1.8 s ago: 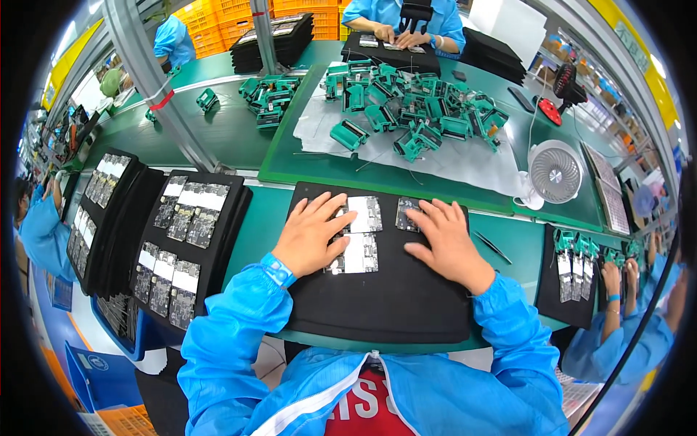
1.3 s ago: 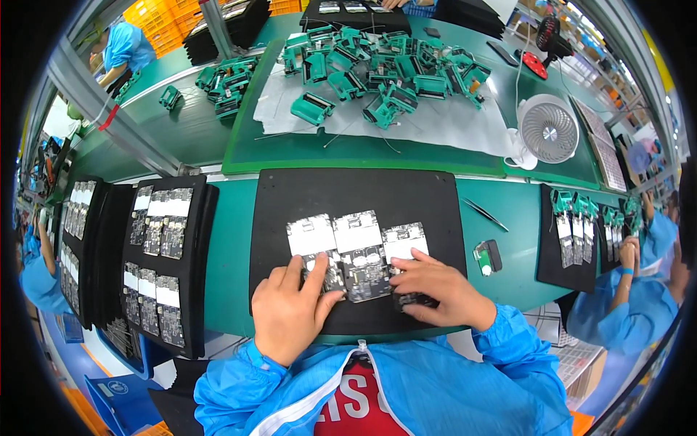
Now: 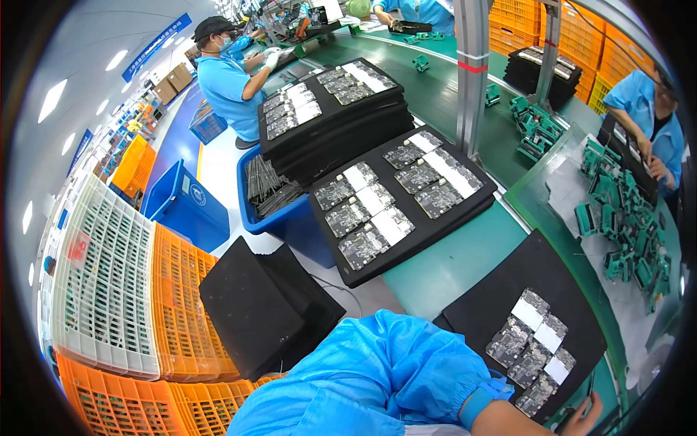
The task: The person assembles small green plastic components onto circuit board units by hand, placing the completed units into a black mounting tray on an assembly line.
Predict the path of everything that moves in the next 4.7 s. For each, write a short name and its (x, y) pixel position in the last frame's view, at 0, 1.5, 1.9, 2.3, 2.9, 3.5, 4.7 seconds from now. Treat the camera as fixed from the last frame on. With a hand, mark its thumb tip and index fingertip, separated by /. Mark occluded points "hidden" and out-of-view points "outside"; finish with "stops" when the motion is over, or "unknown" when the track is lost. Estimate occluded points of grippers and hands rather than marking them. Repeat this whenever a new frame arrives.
metal tweezers: (589, 390) hidden hidden hidden hidden (556, 376) (559, 366)
right hand: (587, 401)/(595, 395) (592, 386)/(598, 379) (590, 394)/(596, 391) (594, 391)/(603, 387) (581, 395)/(591, 385) (545, 390)/(554, 386) (546, 386)/(558, 372)

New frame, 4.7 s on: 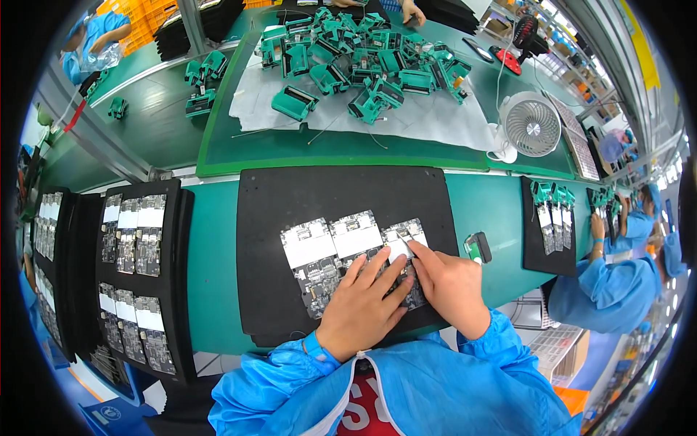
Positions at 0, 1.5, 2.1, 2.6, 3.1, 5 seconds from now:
metal tweezers: (407, 241) (370, 241) (373, 241) (320, 253) hidden hidden
right hand: (419, 262)/(415, 244) (378, 256)/(376, 239) (382, 257)/(377, 240) (328, 266)/(326, 251) (337, 271)/(320, 247) (357, 129)/(341, 112)

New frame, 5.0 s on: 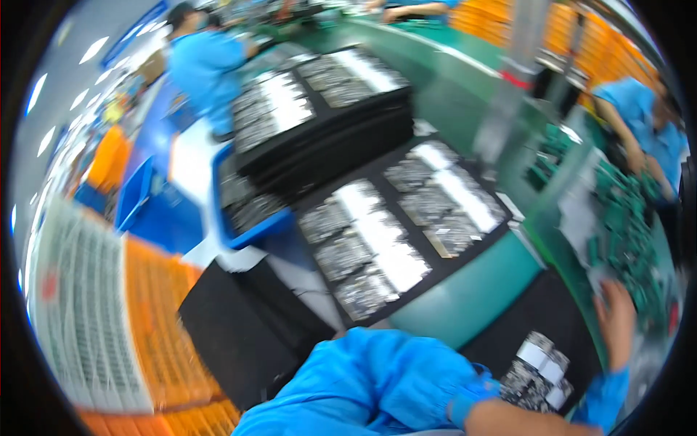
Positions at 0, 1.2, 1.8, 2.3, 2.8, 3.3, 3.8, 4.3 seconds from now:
green plastic housing with wire: hidden (534, 163) (569, 270) (574, 310) (562, 311) (565, 309) (590, 337) (590, 337)
green plastic housing with wire: hidden (529, 144) (559, 219) (556, 252) (556, 252) (565, 231) (546, 304) (536, 307)
green plastic housing with wire: hidden (556, 148) (577, 253) (595, 334) (579, 345) (596, 347) (596, 347) (584, 353)
right hand: (597, 300)/(601, 282) (535, 171)/(522, 146) (558, 257)/(568, 230) (606, 314)/(610, 295) (582, 337)/(593, 318) (540, 313)/(554, 291) (570, 351)/(604, 315) (563, 374)/(592, 351)

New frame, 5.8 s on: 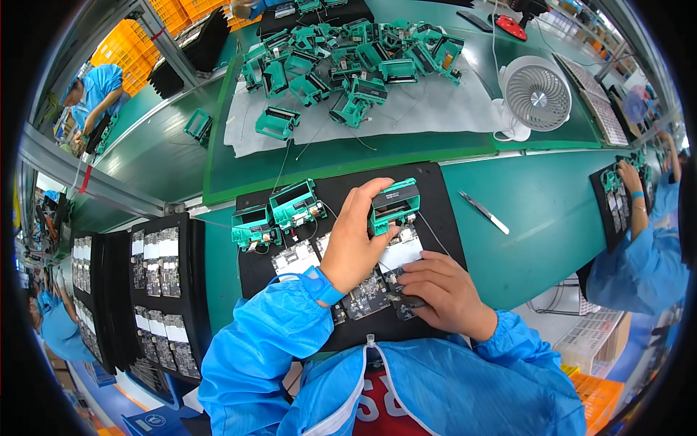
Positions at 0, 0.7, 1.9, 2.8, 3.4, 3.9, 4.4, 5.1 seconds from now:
circuit board with white label: (359, 283) (359, 283) (359, 283) (359, 283) (348, 275) (347, 269) (344, 270) (302, 277)
circuit board with white label: (404, 270) (403, 272) (408, 285) (400, 264) (389, 261) stops
green plastic housing with wire: (296, 205) (296, 205) (296, 205) (294, 207) (313, 202) (321, 206) (328, 208) (328, 210)
green plastic housing with wire: (394, 206) (387, 206) (396, 215) (368, 195) stops
left hand: (395, 231)/(389, 183) (389, 233)/(377, 183) (375, 242)/(395, 193) (305, 219)/(281, 179) (332, 224)/(305, 183) (339, 235)/(316, 189) (338, 231)/(319, 187) (325, 239)/(327, 186)
right hand: (412, 307)/(406, 291) (411, 305)/(405, 287) (410, 251)/(402, 244) (395, 239)/(386, 226) (374, 288)/(368, 271) (379, 311)/(365, 298) (376, 306)/(365, 294) (359, 243)/(354, 239)

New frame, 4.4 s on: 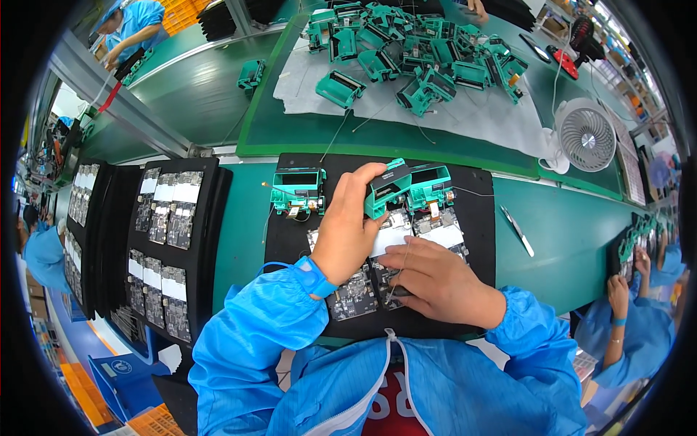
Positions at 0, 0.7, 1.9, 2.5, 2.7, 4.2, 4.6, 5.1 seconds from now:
circuit board with white label: (348, 286) (348, 286) (340, 269) (356, 267) (359, 266) (576, 261) stops
circuit board with white label: (394, 256) (365, 255) stops
green plastic housing with wire: (389, 189) (390, 191) (365, 183) stops
green plastic housing with wire: (297, 191) (297, 191) (309, 182) (324, 196) (327, 195) (318, 197) (303, 193) (572, 220)
small dark and green tool: hidden hidden (345, 303) (359, 300) (360, 300) (360, 258) (509, 250) (512, 251)
left hand: (383, 214)/(380, 165) (366, 220)/(388, 166) (324, 210)/(295, 162) (330, 227)/(303, 183) (331, 229)/(305, 184) (317, 226)/(299, 179) (299, 215)/(280, 175) (263, 214)/(252, 175)
right hand: (404, 299)/(398, 285) (404, 232)/(401, 226) (350, 308)/(355, 291) (371, 307)/(362, 291) (371, 307)/(362, 290) (368, 260)/(362, 244) (497, 260)/(511, 236) (474, 299)/(486, 265)

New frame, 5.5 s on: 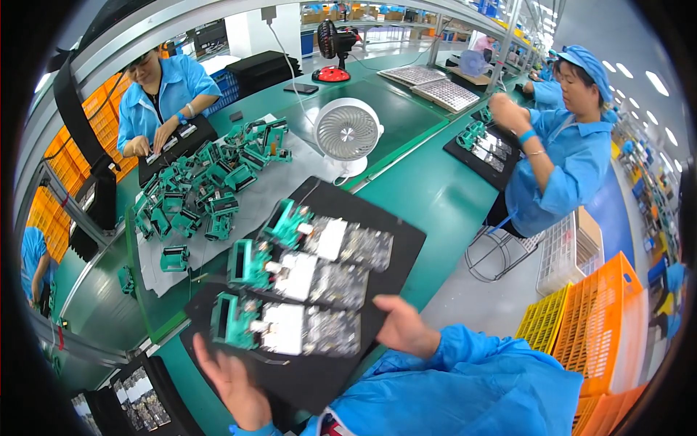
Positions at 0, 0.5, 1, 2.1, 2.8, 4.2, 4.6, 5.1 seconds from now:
metal tweezers: (352, 248) (352, 248) (352, 248) (352, 248) (341, 250) (312, 297) (282, 325) hidden
black foam tray: (305, 292) (427, 200) stops
circuit board with white label: outside outside outside outside (254, 361) stops
circuit board with white label: (140, 404) (140, 404) (140, 404) (152, 370) (271, 337) (271, 337) (271, 340) (263, 342)
circuit board with white label: (151, 397) (151, 397) (151, 397) (185, 359) (318, 319) (314, 311) (304, 302) (304, 302)
left hand: (232, 358)/(198, 336) (275, 383)/(267, 361) (264, 420)/(253, 406) outside (284, 380)/(253, 363) (349, 340)/(324, 310) (328, 368)/(303, 337) (328, 366)/(303, 338)
right hand: (377, 297)/(355, 287) (471, 204)/(461, 201) (323, 230)/(310, 226) (156, 336)/(157, 326) (338, 256)/(332, 243) (323, 302)/(317, 294) (293, 326)/(292, 321) (296, 332)/(282, 324)

